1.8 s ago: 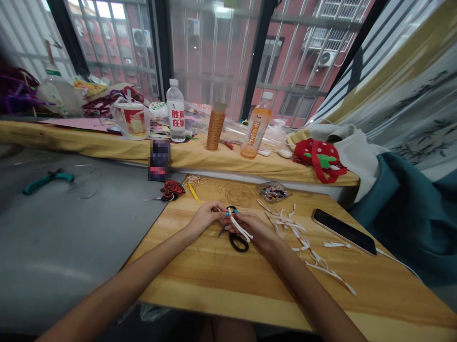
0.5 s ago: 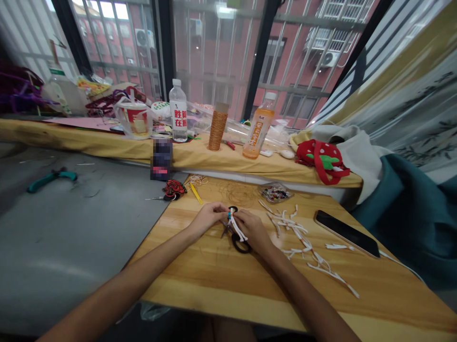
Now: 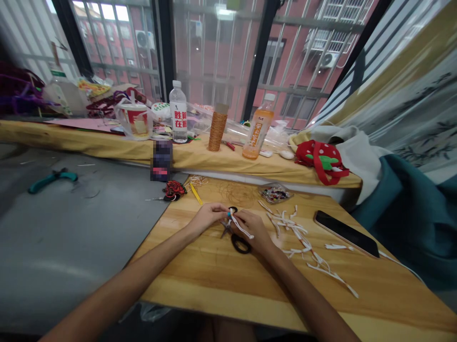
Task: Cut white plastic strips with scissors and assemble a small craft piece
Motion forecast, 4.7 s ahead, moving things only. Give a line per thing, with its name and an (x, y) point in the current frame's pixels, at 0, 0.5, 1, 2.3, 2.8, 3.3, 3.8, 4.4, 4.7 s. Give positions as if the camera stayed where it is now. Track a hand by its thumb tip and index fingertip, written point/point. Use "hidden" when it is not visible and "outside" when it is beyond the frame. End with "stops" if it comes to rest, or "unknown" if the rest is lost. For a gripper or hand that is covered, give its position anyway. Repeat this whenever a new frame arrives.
white plastic strip craft piece: (237, 223) (233, 229) (231, 228) (229, 219) (231, 217) (229, 218) (230, 217) (232, 219) (234, 217)
left hand: (232, 215)/(230, 214) (233, 214)/(231, 215) (231, 214)/(230, 215) (227, 204)/(226, 204) (234, 207)/(228, 208) (233, 211)/(227, 212) (232, 207)/(227, 211) (235, 216)/(227, 224) (231, 215)/(227, 219)
right hand: (232, 219)/(228, 221) (232, 218)/(229, 225) (233, 219)/(229, 225) (237, 213)/(235, 218) (238, 212)/(238, 217) (235, 215)/(238, 224) (236, 216)/(238, 224) (237, 215)/(238, 222) (244, 212)/(246, 219)

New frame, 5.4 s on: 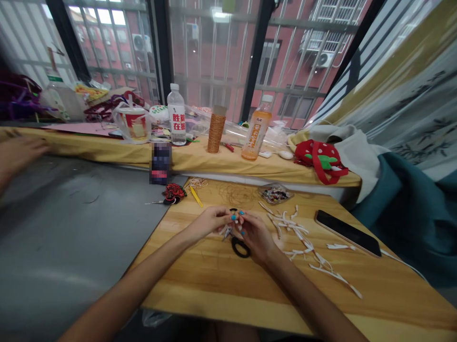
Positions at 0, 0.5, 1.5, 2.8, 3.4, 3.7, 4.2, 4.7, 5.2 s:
black-handled scissors: (236, 239) (236, 239) (236, 239) (241, 232) (235, 232) (239, 230) (236, 233) (238, 231) (233, 237)
white plastic strip craft piece: (237, 220) (236, 220) (239, 214) (208, 198) (215, 207) (212, 203) (215, 207) (211, 203) (215, 209)
left hand: (238, 217)/(233, 224) (237, 223)/(232, 221) (233, 213)/(227, 224) (202, 186)/(203, 197) (217, 198)/(213, 210) (214, 195)/(211, 206) (216, 198)/(212, 209) (213, 193)/(210, 205) (216, 197)/(212, 208)
right hand: (240, 216)/(243, 222) (243, 216)/(246, 223) (251, 204)/(247, 214) (238, 255)/(223, 228) (225, 236)/(226, 242) (224, 233)/(230, 238) (224, 235)/(226, 243) (225, 234)/(230, 243) (221, 242)/(227, 253)

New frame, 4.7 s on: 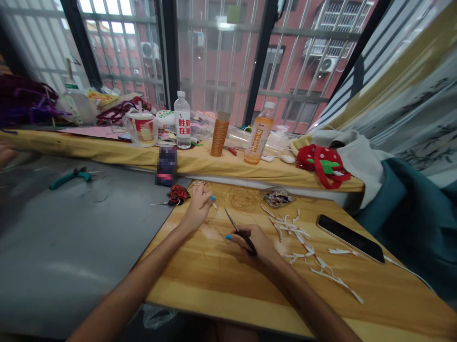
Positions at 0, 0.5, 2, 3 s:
black-handled scissors: (240, 233) (235, 238) (223, 232) (235, 233)
left hand: (216, 196)/(213, 207) (219, 199)/(215, 210) (259, 321)/(273, 283) (204, 237)/(207, 217)
right hand: (227, 235)/(232, 244) (223, 242)/(229, 254) (272, 289)/(283, 263) (231, 265)/(241, 240)

